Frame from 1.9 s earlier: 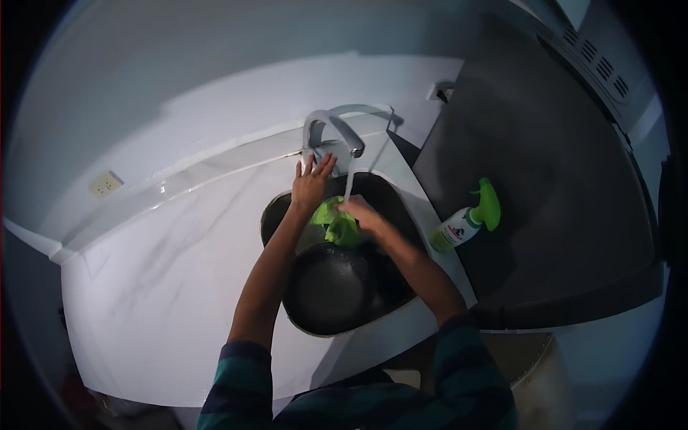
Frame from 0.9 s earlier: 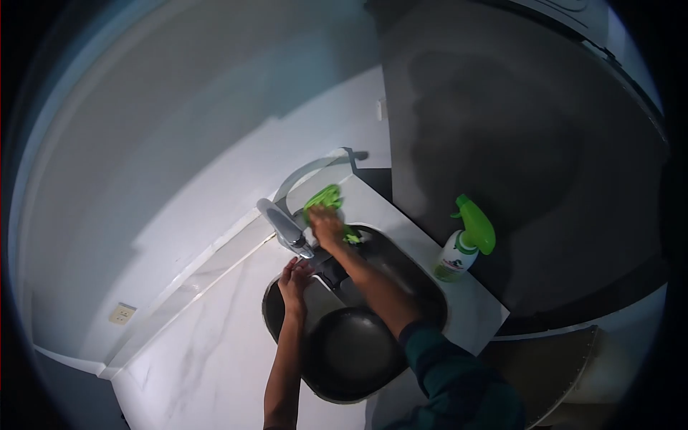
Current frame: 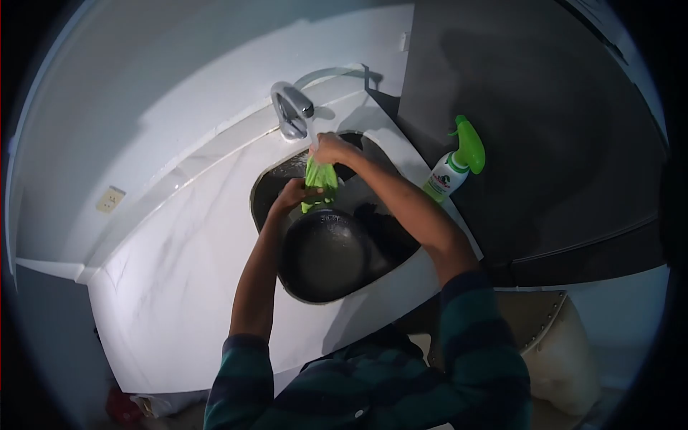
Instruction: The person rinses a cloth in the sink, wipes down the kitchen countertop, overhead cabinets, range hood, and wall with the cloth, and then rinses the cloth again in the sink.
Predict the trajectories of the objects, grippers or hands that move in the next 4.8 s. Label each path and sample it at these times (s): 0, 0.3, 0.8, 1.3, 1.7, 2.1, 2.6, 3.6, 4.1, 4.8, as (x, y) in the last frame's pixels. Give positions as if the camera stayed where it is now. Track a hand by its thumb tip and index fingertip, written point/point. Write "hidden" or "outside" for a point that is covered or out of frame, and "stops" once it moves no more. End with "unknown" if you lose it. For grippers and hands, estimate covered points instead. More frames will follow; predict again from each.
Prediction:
green cleaning cloth: (319, 181) (333, 191) (307, 181) (311, 166) (323, 176) (320, 168) (292, 167) (318, 175) (324, 185) (326, 198)
left hand: (319, 189)/(318, 184) (341, 188)/(343, 163) (301, 151)/(292, 155) (313, 133)/(305, 138) (305, 155)/(297, 164) (323, 153)/(318, 156) (299, 148)/(298, 144) (314, 181)/(302, 186) (328, 161)/(327, 154) (327, 187)/(337, 166)
right hand: (310, 150)/(317, 152) (318, 146)/(315, 152) (309, 167)/(305, 157) (296, 187)/(297, 164) (325, 165)/(328, 158) (330, 180)/(322, 163) (288, 187)/(282, 180) (324, 170)/(330, 157) (320, 151)/(314, 145) (310, 154)/(309, 154)

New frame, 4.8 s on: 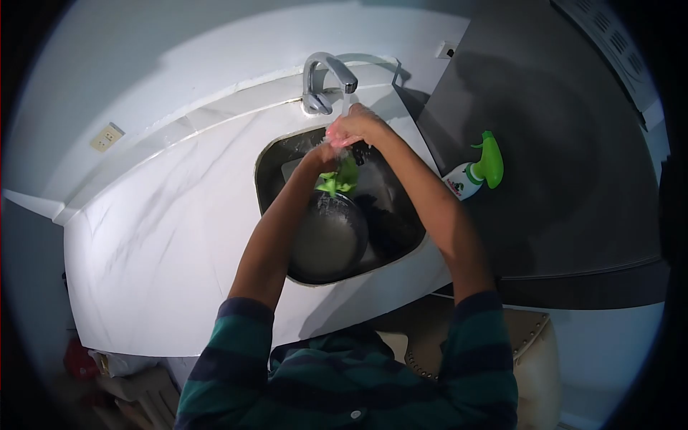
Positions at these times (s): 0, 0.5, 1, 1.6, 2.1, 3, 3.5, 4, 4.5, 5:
green cleaning cloth: (338, 178) (333, 159) (342, 165) (357, 151) (356, 127) (275, 190) (144, 379) (175, 372) (175, 335) (88, 330)
left hand: (338, 168)/(352, 150) (340, 127)/(341, 121) (320, 129)/(333, 105) (366, 148)/(365, 142) (365, 101)/(366, 103) (274, 175)/(268, 163) (119, 386)/(120, 372) (141, 361)/(139, 355) (119, 349)/(113, 339) (79, 346)/(75, 345)
right hand: (335, 131)/(333, 131) (323, 157)/(326, 129) (340, 152)/(342, 147) (352, 170)/(346, 153) (350, 148)/(350, 142) (286, 201)/(298, 133) (151, 361)/(146, 343) (234, 399)/(226, 388) (193, 365)/(172, 362) (89, 340)/(82, 334)

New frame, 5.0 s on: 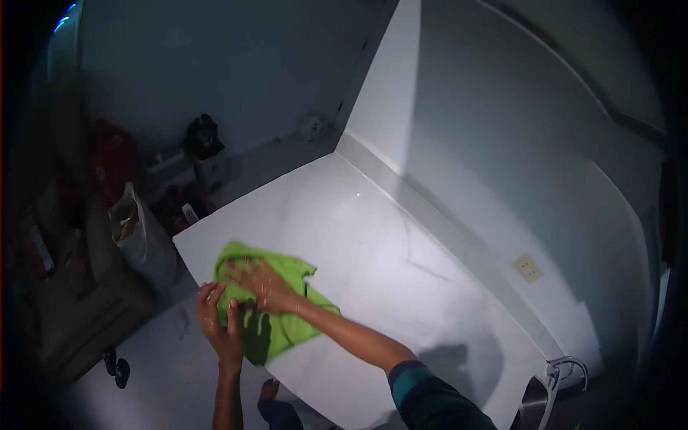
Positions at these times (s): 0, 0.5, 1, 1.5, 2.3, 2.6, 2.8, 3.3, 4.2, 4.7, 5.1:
green cleaning cloth: (267, 299) (433, 260) (393, 231) (405, 287) (421, 320) (299, 297) (378, 390) outside outside outside (548, 398)
green and white spray bottle: outside outside outside outside outside outside outside outside outside outside (558, 403)
left hand: (234, 302)/(227, 288) (239, 272)/(231, 260) (238, 269)/(233, 258) (307, 308)/(304, 286) (300, 316)/(288, 290) (292, 325)/(273, 301) (344, 377)/(334, 359) (400, 414)/(404, 406) (505, 418)/(524, 407) outside/(564, 425) (554, 417)/(561, 400)
right hand: (241, 302)/(232, 270) (435, 259)/(438, 245) (359, 201)/(374, 197) (391, 288)/(402, 272) (395, 296)/(416, 287) (308, 299)/(304, 276) (357, 393)/(375, 377) outside outside outside (553, 386)/(556, 385)

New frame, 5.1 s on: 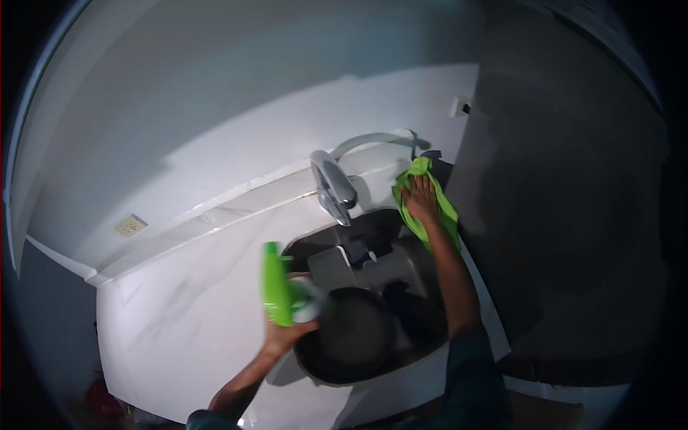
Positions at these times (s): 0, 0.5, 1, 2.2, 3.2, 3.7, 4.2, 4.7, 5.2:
green cleaning cloth: (426, 202) (353, 232) (263, 229) (368, 235) (366, 276) (358, 241) (363, 276) (355, 271) (370, 248)
green and white spray bottle: (292, 295) (168, 269) (176, 244) (191, 230) (191, 230) (191, 230) (191, 230) (197, 223) (374, 239)
left hand: (325, 321)/(302, 280) (177, 268)/(157, 262) (186, 247)/(165, 238) (228, 315)/(214, 298) (380, 252)/(377, 241) (351, 228)/(355, 226) (361, 243)/(356, 237) (210, 227)/(186, 211) (385, 255)/(381, 238)
right hand: (403, 188)/(414, 175) (341, 228)/(332, 232) (243, 240)/(238, 230) (369, 211)/(364, 208) (351, 237)/(356, 240) (369, 230)/(358, 232) (355, 248)/(354, 246) (366, 254)/(366, 256) (361, 271)/(363, 257)

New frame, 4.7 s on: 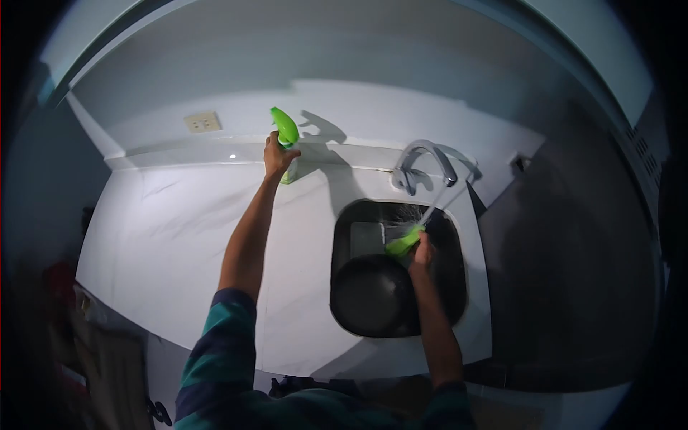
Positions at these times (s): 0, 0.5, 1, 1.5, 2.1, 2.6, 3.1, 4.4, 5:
green cleaning cloth: (405, 242) (449, 218) (437, 237) (434, 278) (456, 239) (417, 217) (411, 233) (417, 232) (410, 223)
green and white spray bottle: (286, 148) (428, 224) (425, 241) (454, 217) (450, 162) (431, 158) stops
left hand: (303, 156)/(283, 133) (436, 237)/(437, 223) (433, 237)/(435, 237) (466, 221)/(459, 205) (466, 156)/(455, 146) (440, 172)/(417, 158) (402, 235)/(405, 236) (435, 204)/(432, 200) (419, 240)/(421, 214)
right hand: (421, 231)/(417, 234) (437, 231)/(439, 224) (442, 221)/(452, 219) (445, 263)/(441, 262) (475, 218)/(475, 214) (402, 221)/(403, 217) (421, 217)/(421, 212) (430, 225)/(438, 192) (410, 217)/(418, 211)

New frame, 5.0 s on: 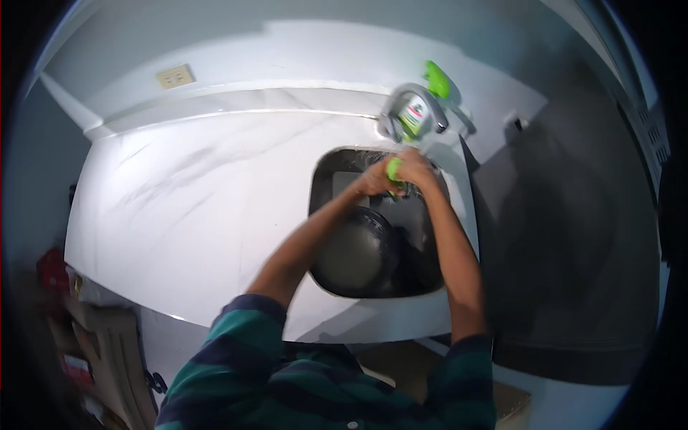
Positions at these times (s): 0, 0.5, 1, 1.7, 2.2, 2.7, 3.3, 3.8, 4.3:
green cleaning cloth: (394, 174) (403, 192) (383, 138) (292, 165) (242, 183) stops
left hand: (404, 194)/(407, 164) (414, 192)/(418, 176) (398, 138)/(393, 125) (367, 127)/(364, 142) (260, 164)/(264, 157) (392, 169)/(391, 165) (382, 160)/(392, 154) (362, 230)/(363, 210) (357, 248)/(369, 227)
right hand: (395, 168)/(404, 161) (397, 200)/(395, 182) (370, 154)/(375, 157) (356, 169)/(362, 168) (398, 191)/(395, 193) (405, 147)/(406, 155) (413, 145)/(407, 146) (417, 243)/(420, 233) (446, 247)/(439, 232)

